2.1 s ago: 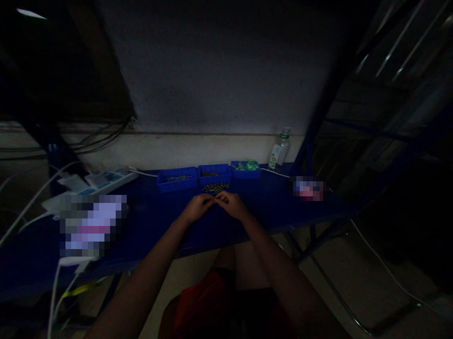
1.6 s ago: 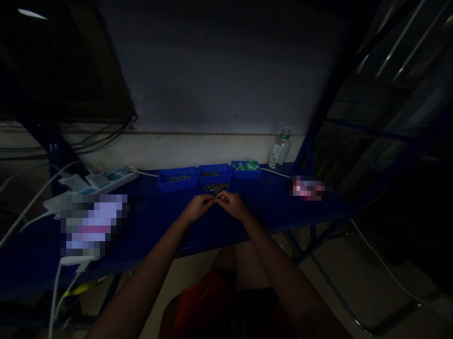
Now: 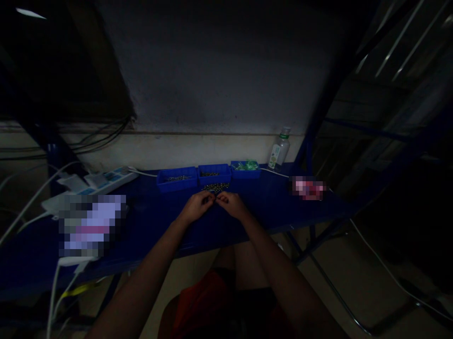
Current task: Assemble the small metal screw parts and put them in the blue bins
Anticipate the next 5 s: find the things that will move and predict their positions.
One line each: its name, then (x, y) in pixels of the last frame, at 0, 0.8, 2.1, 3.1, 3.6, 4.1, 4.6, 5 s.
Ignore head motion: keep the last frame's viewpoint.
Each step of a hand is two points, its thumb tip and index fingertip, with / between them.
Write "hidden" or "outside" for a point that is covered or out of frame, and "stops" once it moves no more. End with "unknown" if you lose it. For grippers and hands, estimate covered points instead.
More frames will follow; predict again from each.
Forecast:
left hand: (213, 201)/(215, 201) (214, 202)/(216, 201) (214, 199)/(215, 201) (209, 196)/(211, 197) (205, 171)/(202, 171) (209, 200)/(210, 200) stops
right hand: (217, 201)/(216, 200) (218, 200)/(216, 197) (218, 199)/(217, 197) (220, 195)/(220, 194) (221, 197)/(220, 189) (220, 197)/(219, 188) (224, 196)/(221, 193) (227, 194)/(223, 192)

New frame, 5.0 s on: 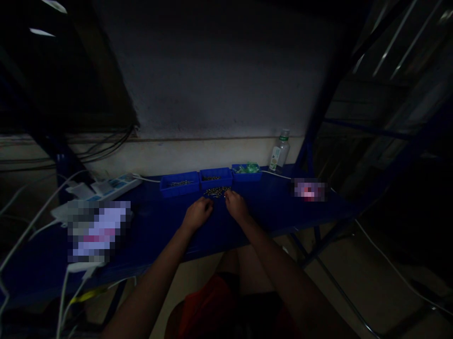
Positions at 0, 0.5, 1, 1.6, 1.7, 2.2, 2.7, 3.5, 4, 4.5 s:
small metal screw assembly: (225, 193) (216, 199) stops
right hand: (229, 198)/(225, 196) (220, 204)/(214, 200) (218, 203)/(217, 204) stops

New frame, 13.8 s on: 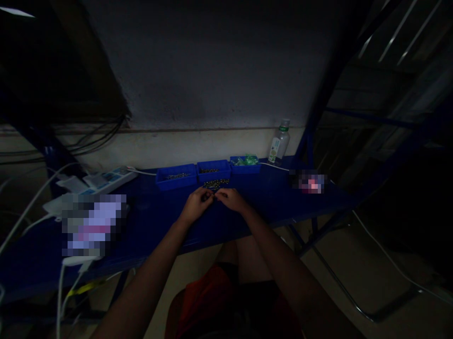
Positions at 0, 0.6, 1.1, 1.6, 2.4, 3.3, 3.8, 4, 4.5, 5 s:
small metal screw assembly: (214, 194) (214, 193) (214, 192) (214, 192) (213, 195) (204, 172) hidden hidden hidden hidden
small metal screw assembly: hidden hidden hidden hidden hidden hidden hidden hidden (223, 186) (216, 194)
left hand: (213, 197)/(214, 195) (214, 198)/(216, 194) (215, 197)/(214, 190) (216, 197)/(216, 194) (213, 199)/(213, 197) (205, 173)/(201, 172) (209, 177)/(205, 176) (212, 201)/(213, 199) stops
right hand: (217, 195)/(216, 199) (217, 197)/(213, 198) (217, 195)/(213, 195) (217, 195)/(213, 194) (216, 196)/(215, 196) (219, 194)/(217, 191) (222, 190)/(220, 186) (220, 193)/(218, 188) (225, 190)/(222, 187) (218, 195)/(217, 194)

